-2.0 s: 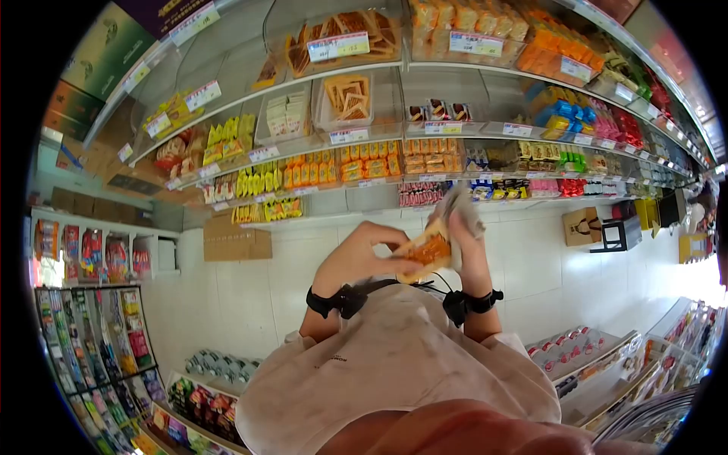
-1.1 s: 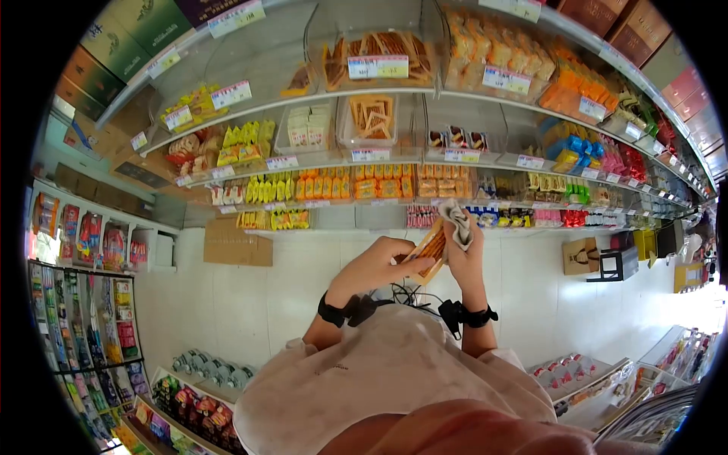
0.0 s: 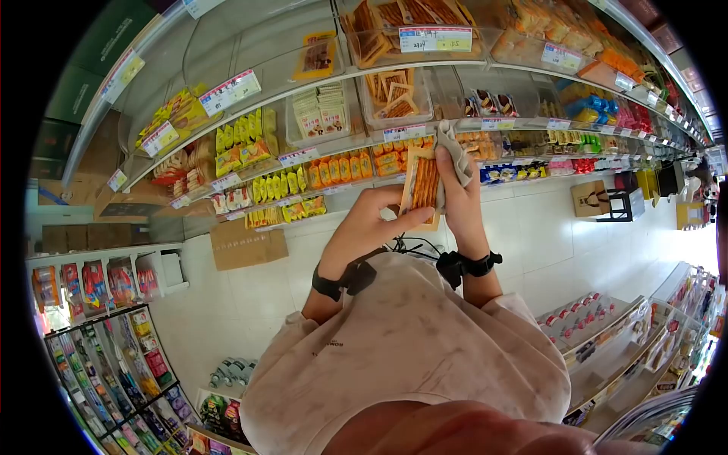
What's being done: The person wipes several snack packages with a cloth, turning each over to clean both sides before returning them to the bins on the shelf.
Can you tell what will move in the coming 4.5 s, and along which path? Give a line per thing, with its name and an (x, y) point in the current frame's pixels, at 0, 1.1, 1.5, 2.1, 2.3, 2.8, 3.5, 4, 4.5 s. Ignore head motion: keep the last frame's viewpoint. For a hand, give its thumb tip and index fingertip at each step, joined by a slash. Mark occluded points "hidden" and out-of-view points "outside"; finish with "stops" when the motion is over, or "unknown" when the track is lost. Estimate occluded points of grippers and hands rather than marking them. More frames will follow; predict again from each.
gray cloth: (450, 156) (536, 80) (453, 51) (514, 81) (493, 94) (403, 89) (465, 96) (404, 135) (369, 162)
yellow snack stick packet: (422, 185) (403, 57) outside (395, 8) stops
yellow snack stick packet: (400, 108) (400, 108) (400, 108) (400, 108) (403, 107) (412, 103) (426, 97) (370, 145) (343, 154)
left hand: (431, 216)/(425, 212) (415, 78)/(418, 79) (425, 6)/outside (433, 6)/(418, 3) (444, 72)/(445, 76) (390, 95)/(388, 92) (415, 103)/(412, 100) (357, 151)/(357, 144) (319, 141)/(355, 133)
right hand: (440, 150)/(429, 150) (520, 70)/(530, 47) (465, 78)/(459, 29) (526, 76)/(514, 67) (498, 89)/(484, 75) (408, 79)/(404, 85) (464, 88)/(449, 89) (394, 124)/(387, 124) (360, 165)/(358, 139)

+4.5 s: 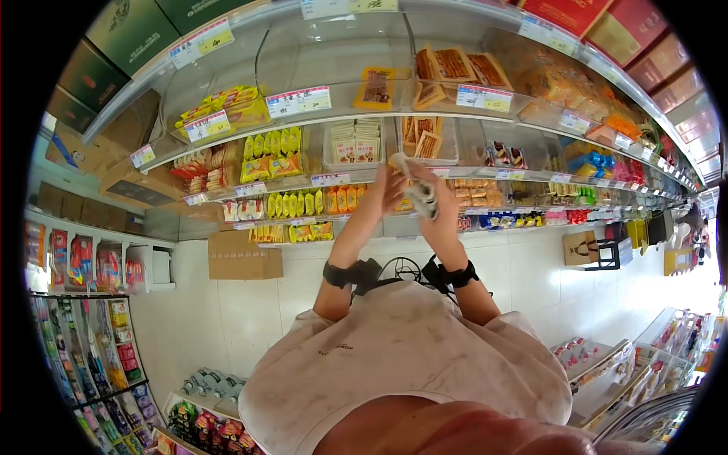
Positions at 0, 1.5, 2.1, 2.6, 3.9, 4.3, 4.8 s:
gray cloth: (421, 193) (569, 253) (552, 242) (481, 215) (482, 183) (509, 138) (518, 116)
yellow snack stick packet: (399, 182) (545, 244) (517, 228) (460, 199) (436, 186) (468, 124) (456, 54)
left hand: (381, 167)/(403, 166) (568, 255)/(563, 226) (540, 240)/(529, 211) (469, 194)/(463, 172) (422, 166)/(424, 176) (492, 139)/(493, 135) (478, 57)/(472, 35)
right hand: (411, 194)/(415, 172) (567, 249)/(562, 240) (545, 237)/(543, 230) (463, 219)/(473, 181) (496, 148)/(479, 142) (496, 147)/(510, 115) (513, 131)/(516, 110)

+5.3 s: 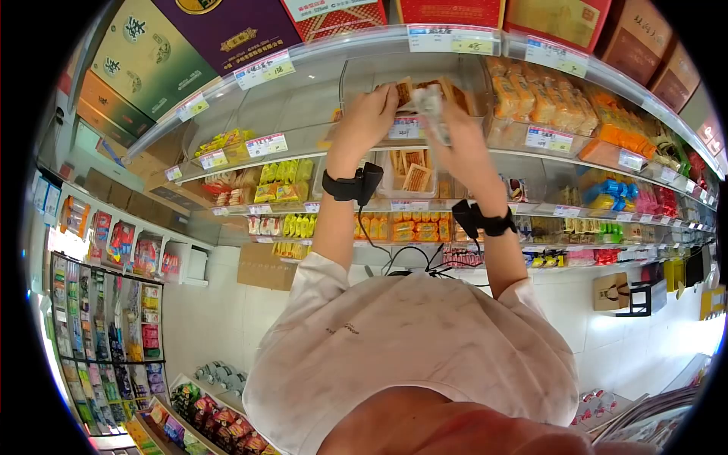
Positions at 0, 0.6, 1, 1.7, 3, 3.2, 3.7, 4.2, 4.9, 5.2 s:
gray cloth: (431, 111) (423, 172) (413, 161) (458, 189) (485, 234) (508, 253) (538, 283) (521, 268) (395, 214) (397, 207)
yellow snack stick packet: (416, 179) hidden hidden (388, 171) (434, 241) (465, 254) (503, 277) (481, 268) (378, 228) (353, 223)
left hand: (391, 100)/(394, 92) (408, 168)/(411, 170) (409, 163)/(409, 167) (387, 171)/(387, 169) (437, 242)/(442, 235) (465, 249)/(467, 241) (499, 271)/(494, 268) (481, 266)/(474, 261) (371, 216)/(393, 215) (327, 205)/(347, 213)
right hand: (427, 123)/(431, 113) (419, 163)/(419, 166) (410, 150)/(410, 164) (459, 174)/(458, 167) (479, 229)/(472, 223) (533, 248)/(515, 229) (565, 277)/(547, 255) (512, 280)/(511, 252) (387, 223)/(395, 192) (387, 210)/(395, 200)

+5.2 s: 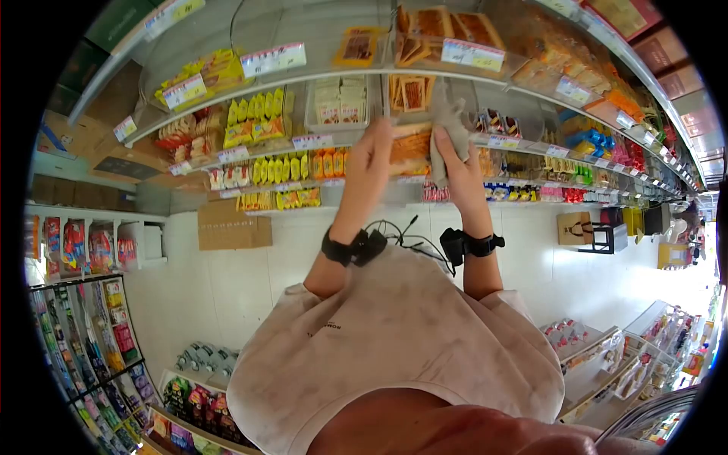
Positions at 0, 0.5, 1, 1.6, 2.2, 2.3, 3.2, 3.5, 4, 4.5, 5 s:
gray cloth: (448, 134) (440, 133) (466, 143) (557, 171) (561, 194) (546, 200) (451, 163) (434, 152) (487, 133) (517, 72) (501, 61)
yellow snack stick packet: (408, 150) (397, 143) (427, 151) (513, 181) (530, 214) (515, 196) (411, 156) (384, 148) (460, 102) (468, 15) hidden
left hand: (385, 127)/(398, 139) (385, 141)/(385, 128) (433, 137)/(425, 119) (536, 174)/(532, 162) (550, 209)/(546, 205) (538, 196)/(531, 188) (421, 168)/(419, 155) (370, 156)/(372, 147) (436, 120)/(443, 99) (481, 32)/(484, 11) (489, 66)/(485, 51)
right hand: (442, 136)/(440, 127) (432, 122)/(423, 117) (455, 146)/(458, 133) (553, 165)/(545, 157) (558, 188)/(550, 180) (546, 196)/(540, 183) (437, 161)/(431, 157) (422, 151)/(422, 146) (458, 124)/(458, 119) (505, 85)/(521, 52) (497, 63)/(500, 31)

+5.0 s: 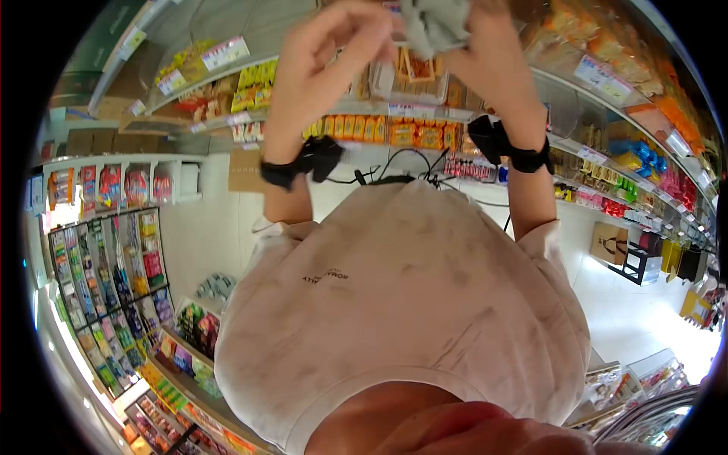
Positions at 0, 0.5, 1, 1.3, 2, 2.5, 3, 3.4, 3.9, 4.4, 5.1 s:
gray cloth: (435, 25) (503, 114) (440, 141) (378, 137) (412, 126) (419, 65) (424, 57) (423, 60) (427, 68) (460, 103) (518, 123)
left hand: (389, 38)/(397, 15) (344, 170)/(353, 172) (342, 208)/(355, 213) (315, 223)/(328, 225) (283, 182)/(293, 178) (381, 77)/(392, 80) (412, 51)/(416, 49) (417, 60)/(419, 51) (388, 62)/(392, 57) (416, 72)/(413, 74) (416, 81)/(407, 82)
right hand: (430, 28)/outside (494, 124)/(510, 98) (428, 139)/(443, 120) (368, 137)/(384, 120) (405, 123)/(415, 114) (418, 48)/(421, 48) (418, 46)/(422, 49) (415, 50)/(420, 46) (411, 67)/(415, 61) (447, 93)/(456, 87) (518, 114)/(512, 103)

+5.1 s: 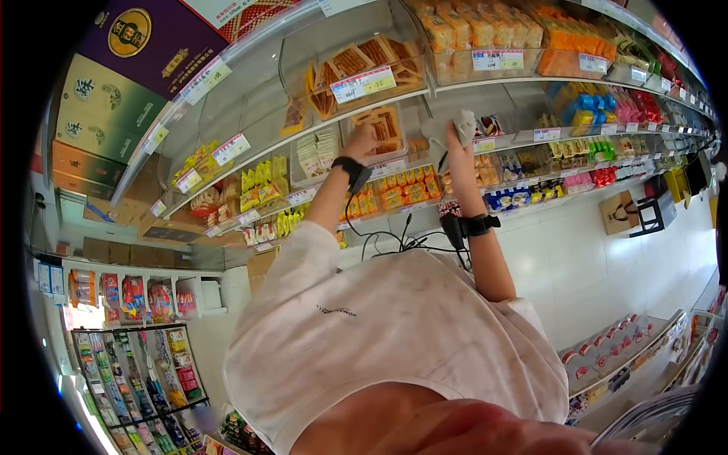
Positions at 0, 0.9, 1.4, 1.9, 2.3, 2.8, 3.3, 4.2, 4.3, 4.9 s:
gray cloth: (457, 131) (337, 199) (339, 174) (358, 190) (368, 210) (498, 186) (504, 229) (488, 199) (487, 199) (498, 200)
yellow snack stick packet: hidden (315, 171) (325, 198) (326, 201) (360, 173) (476, 198) (487, 223) (457, 195) (452, 194) (450, 189)
left hand: (381, 143)/(374, 146) (294, 171)/(322, 163) (312, 193)/(329, 179) (320, 196)/(304, 183) (327, 177)/(371, 164) (482, 218)/(482, 206) (474, 198)/(485, 198) (444, 200)/(444, 199) (440, 199)/(439, 198) (433, 191)/(429, 187)
right hand: (451, 123)/(448, 120) (341, 204)/(332, 180) (328, 178)/(332, 171) (361, 198)/(351, 177) (374, 220)/(358, 185) (484, 180)/(478, 182) (507, 234)/(505, 201) (478, 198)/(476, 182) (475, 198)/(475, 181) (489, 190)/(492, 176)

